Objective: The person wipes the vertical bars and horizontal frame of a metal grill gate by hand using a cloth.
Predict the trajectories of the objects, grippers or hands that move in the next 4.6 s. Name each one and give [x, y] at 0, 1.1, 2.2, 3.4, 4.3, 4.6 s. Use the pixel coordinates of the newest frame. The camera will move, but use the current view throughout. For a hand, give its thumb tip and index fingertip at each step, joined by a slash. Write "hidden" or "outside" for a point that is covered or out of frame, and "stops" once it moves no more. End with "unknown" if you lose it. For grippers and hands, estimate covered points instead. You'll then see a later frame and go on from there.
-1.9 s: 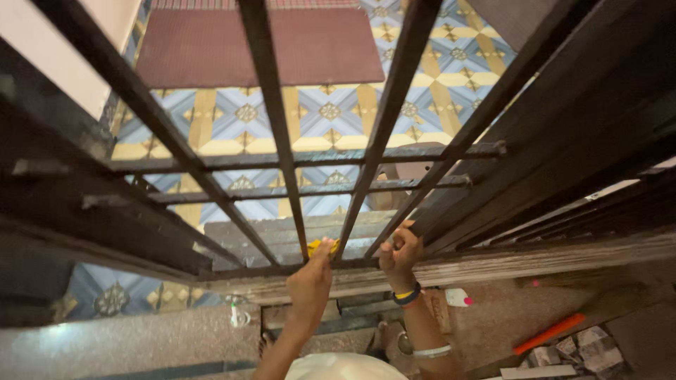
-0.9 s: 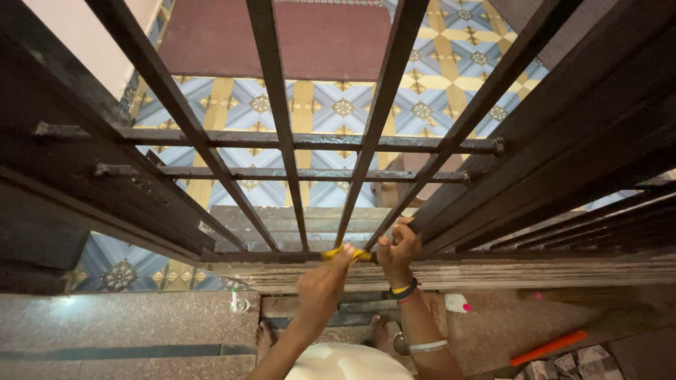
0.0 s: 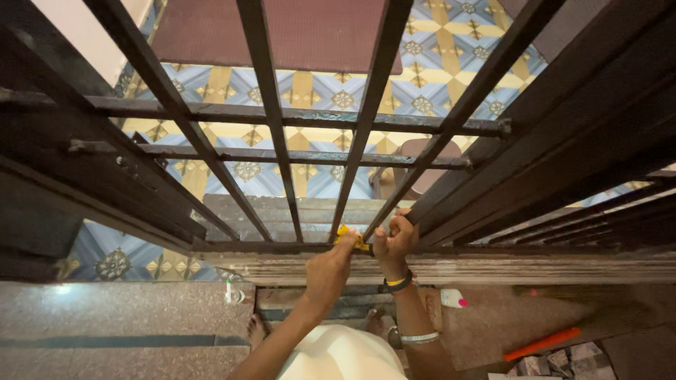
yellow cloth: [352, 239] [348, 235] [379, 249] [367, 236] [372, 239] [369, 229]
left hand: [346, 249]/[355, 232] [344, 249]/[353, 231] [346, 267]/[353, 250] [310, 230]/[333, 221] [305, 228]/[329, 229] [304, 234]/[329, 231]
right hand: [378, 232]/[393, 218] [380, 232]/[394, 218] [379, 259]/[385, 248] [373, 244]/[377, 234] [374, 246]/[379, 232] [373, 238]/[379, 226]

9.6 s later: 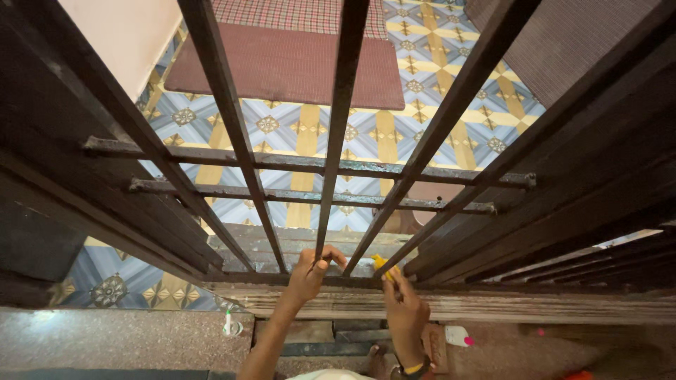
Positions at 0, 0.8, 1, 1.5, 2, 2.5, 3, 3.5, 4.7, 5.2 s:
left hand: [323, 266]/[343, 263] [324, 265]/[343, 264] [325, 262]/[342, 261] [324, 263]/[343, 261] [323, 268]/[345, 263] [323, 269]/[345, 263] [323, 269]/[344, 264] [324, 268]/[345, 263] [351, 276]/[348, 265] [352, 279]/[354, 270]

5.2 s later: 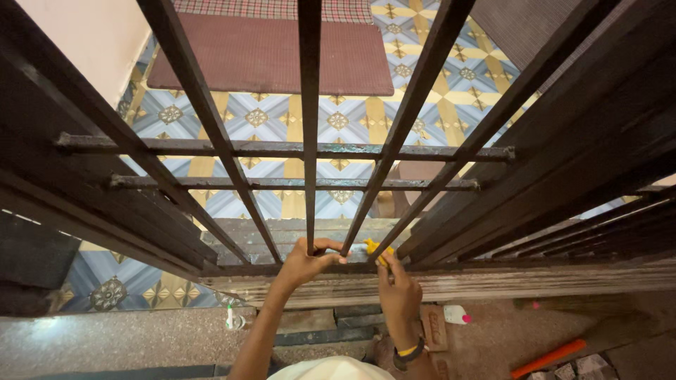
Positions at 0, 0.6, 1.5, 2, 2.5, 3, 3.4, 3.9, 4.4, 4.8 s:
yellow cloth: [379, 251] [375, 246] [379, 246] [391, 254] [376, 257] [383, 246] [382, 252] [399, 247] [405, 231] [379, 249]
right hand: [380, 263]/[385, 251] [379, 258]/[385, 245] [386, 257]/[387, 246] [396, 258]/[389, 256] [391, 255]/[387, 242] [388, 246]/[385, 227] [384, 250]/[377, 235] [415, 240]/[399, 221] [424, 226]/[405, 204] [404, 242]/[382, 233]

